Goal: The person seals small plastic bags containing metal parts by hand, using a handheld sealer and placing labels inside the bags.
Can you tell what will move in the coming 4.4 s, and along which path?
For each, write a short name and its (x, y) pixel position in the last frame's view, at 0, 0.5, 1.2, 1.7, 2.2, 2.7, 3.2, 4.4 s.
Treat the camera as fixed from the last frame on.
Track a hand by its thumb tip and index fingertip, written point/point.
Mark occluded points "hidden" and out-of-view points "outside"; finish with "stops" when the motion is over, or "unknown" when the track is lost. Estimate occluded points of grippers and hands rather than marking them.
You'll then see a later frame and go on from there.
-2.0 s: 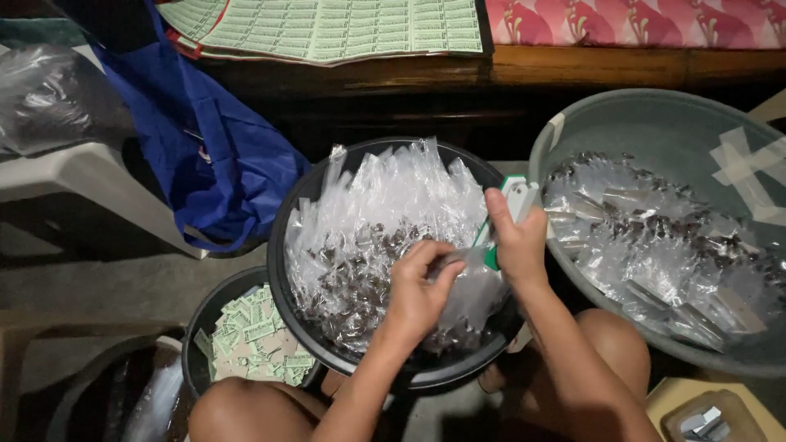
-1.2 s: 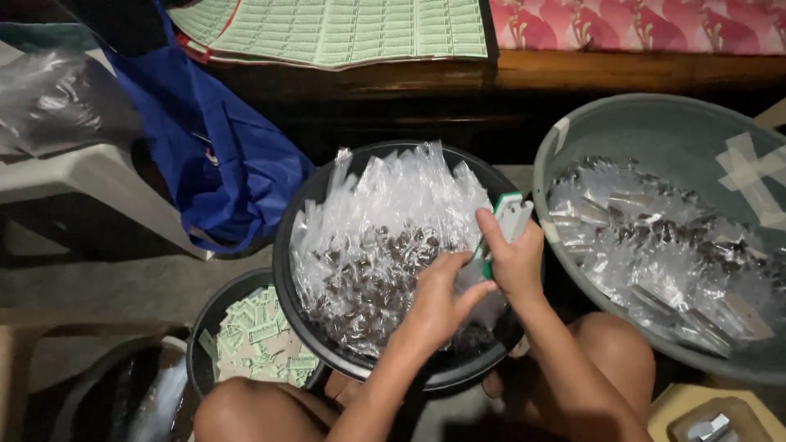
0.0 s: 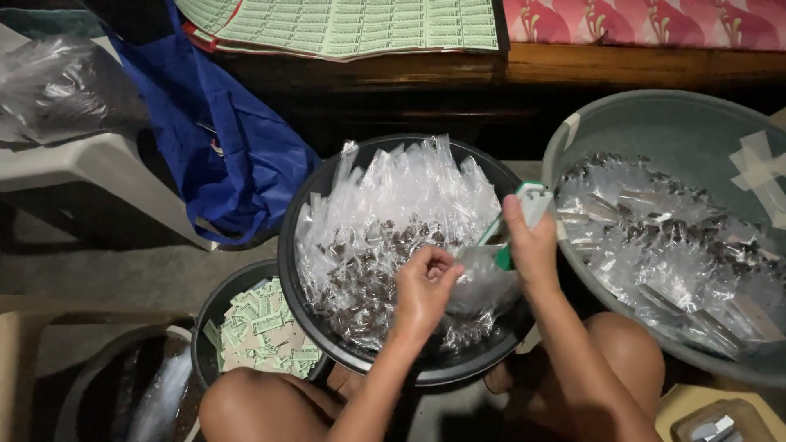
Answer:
green and white stapler: (526, 214) (476, 227) (513, 253) (489, 271) (509, 251) (513, 256) (519, 255) (674, 241)
bunch of small plastic bags on a label: (481, 282) (466, 294) (459, 274) (457, 285) (463, 279) (464, 287) (483, 292) (732, 256)
left hand: (463, 269)/(452, 261) (468, 282)/(458, 264) (445, 264)/(424, 252) (442, 280)/(444, 264) (464, 262)/(395, 186) (438, 237)/(426, 203) (485, 296)/(496, 262) (407, 352)/(412, 352)
right hand: (507, 200)/(510, 210) (450, 222)/(465, 236) (477, 268)/(493, 262) (477, 285)/(481, 263) (475, 277)/(488, 266) (483, 281)/(496, 271) (504, 286)/(511, 247) (685, 260)/(697, 239)

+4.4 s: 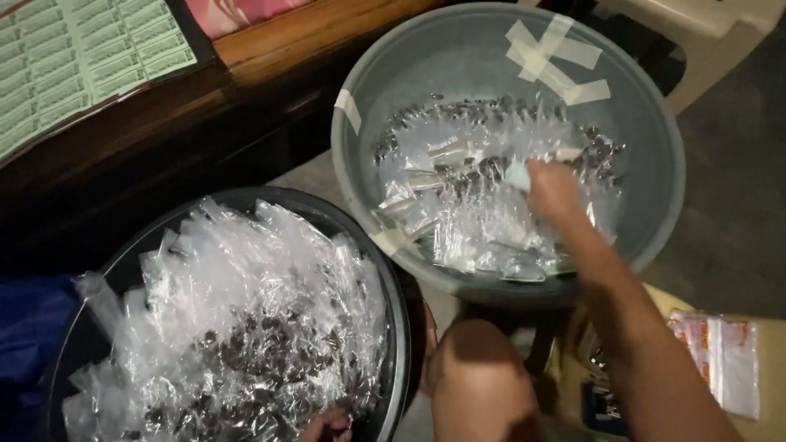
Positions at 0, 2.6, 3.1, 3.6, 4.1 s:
green and white stapler: (518, 176) hidden hidden (408, 252) (358, 295)
left hand: (338, 410)/(345, 404) outside outside outside outside

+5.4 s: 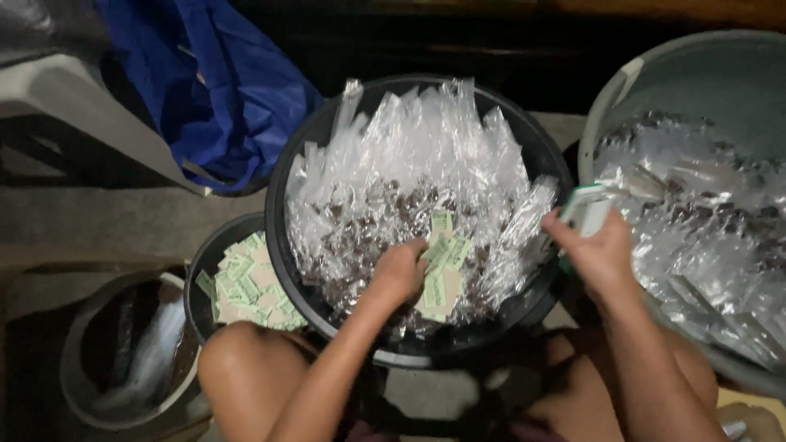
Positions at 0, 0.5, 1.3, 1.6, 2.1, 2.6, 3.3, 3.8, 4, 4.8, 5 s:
green and white stapler: (587, 212) (643, 165) (587, 192) (559, 210) (594, 217) (580, 233) (518, 189) (551, 208) (590, 205) (546, 210) (525, 225)
handful of green paper labels: (442, 264) (446, 285) stops
bunch of small plastic bags on a label: hidden (564, 166) (517, 186) (496, 194) (472, 210) (467, 283) (470, 281) (490, 233) (513, 223) (477, 220) (466, 231)
left hand: (426, 262)/(427, 251) (461, 164)/(445, 162) (493, 126)/(486, 127) (459, 154)/(451, 151) (474, 266)/(448, 220) (470, 310)/(481, 278) (479, 269)/(472, 256) (474, 218)/(478, 200) (386, 159)/(381, 159) (408, 167)/(396, 128) (433, 178)/(408, 127)
right hand: (545, 226)/(563, 214) (591, 184)/(606, 163) (537, 190)/(561, 178) (525, 212)/(545, 192) (513, 224)/(544, 208) (503, 261)/(533, 233) (496, 174)/(498, 204) (521, 230)/(532, 218) (547, 218)/(561, 211) (505, 223)/(523, 196) (489, 237)/(513, 218)

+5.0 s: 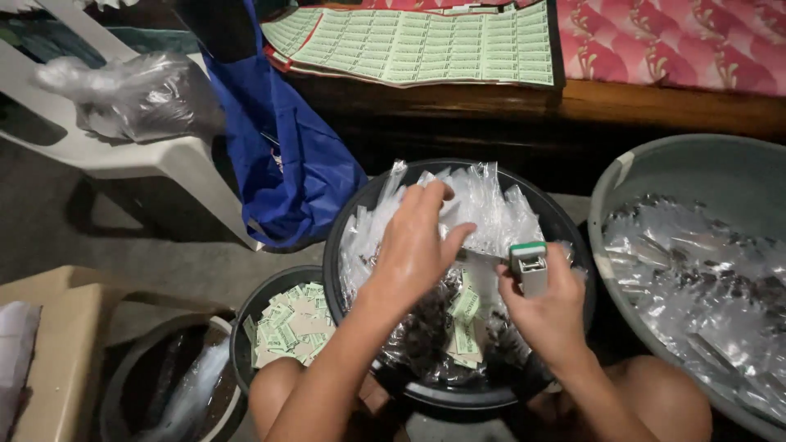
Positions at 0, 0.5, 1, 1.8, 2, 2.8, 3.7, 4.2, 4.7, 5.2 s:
green and white stapler: (529, 266) (541, 258) (555, 255) (509, 223) (547, 233) (550, 256) (523, 247) (555, 255) (563, 261) (560, 230)
bunch of small plastic bags on a label: (486, 270) (469, 280) (478, 288) (471, 295) (479, 288) (495, 271) (467, 257) (478, 271) (484, 289) (482, 291)
left hand: (465, 231)/(449, 197) (467, 310)/(459, 276) (463, 278)/(474, 273) (467, 281)/(463, 271) (464, 280)/(457, 271) (457, 239)/(457, 229) (436, 195)/(423, 185) (495, 267)/(479, 208) (497, 306)/(500, 271) (488, 273)/(483, 255)
right hand: (503, 275)/(521, 261) (491, 274)/(518, 256) (504, 276)/(523, 256) (491, 220)/(494, 229) (520, 214)/(524, 231) (526, 272)/(537, 265) (491, 259)/(504, 238) (503, 268)/(530, 252) (508, 275)/(533, 259) (534, 214)/(535, 232)

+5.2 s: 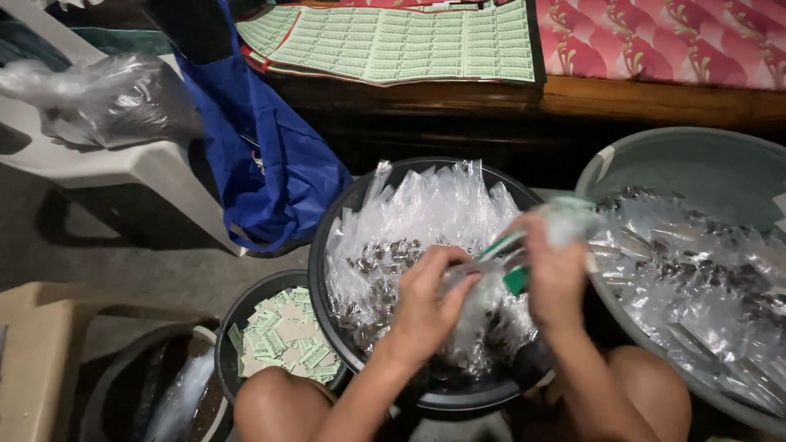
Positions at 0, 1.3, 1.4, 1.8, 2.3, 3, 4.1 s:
green and white stapler: (553, 231) (550, 234) (520, 238) (499, 236) (519, 266) (494, 287) (509, 293)
bunch of small plastic bags on a label: (476, 295) (468, 293) (472, 303) (476, 309) (449, 295) (455, 307) (488, 281)
left hand: (483, 276)/(477, 258) (452, 285)/(444, 273) (463, 288)/(459, 277) (471, 290)/(464, 279) (439, 284)/(419, 269) (439, 299)/(435, 283) (488, 318)/(490, 251)
right hand: (526, 216)/(527, 233) (531, 216)/(524, 243) (502, 222)/(501, 246) (479, 225)/(487, 248) (485, 284)/(499, 274) (480, 301)/(484, 281) (513, 308)/(516, 285)

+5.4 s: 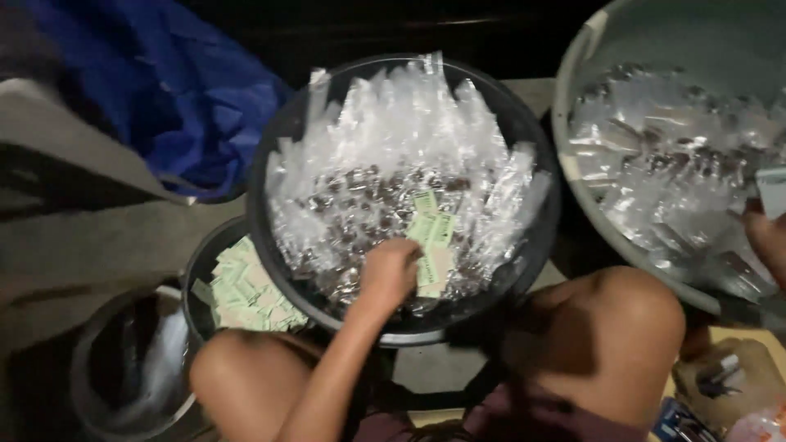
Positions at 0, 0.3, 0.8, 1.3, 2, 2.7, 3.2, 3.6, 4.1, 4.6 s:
green and white stapler: hidden (591, 182) (489, 188) (582, 163) (545, 189) (572, 213) (486, 200) (536, 200) (536, 187) (490, 179)
handful of green paper labels: (430, 243) (420, 261) (406, 252) stops
bunch of small plastic bags on a label: hidden hidden (441, 217) (513, 167) (446, 198) (432, 250) (448, 262) (468, 210) (478, 194) (421, 209)
left hand: (412, 266)/(415, 252) (416, 257)/(406, 242) (421, 193)/(426, 191) (424, 136)/(418, 136) (434, 249)/(397, 208) (432, 241)/(417, 206) (439, 258)/(433, 251) (397, 128)/(399, 132) (399, 129)/(391, 129) (403, 238)/(363, 200)

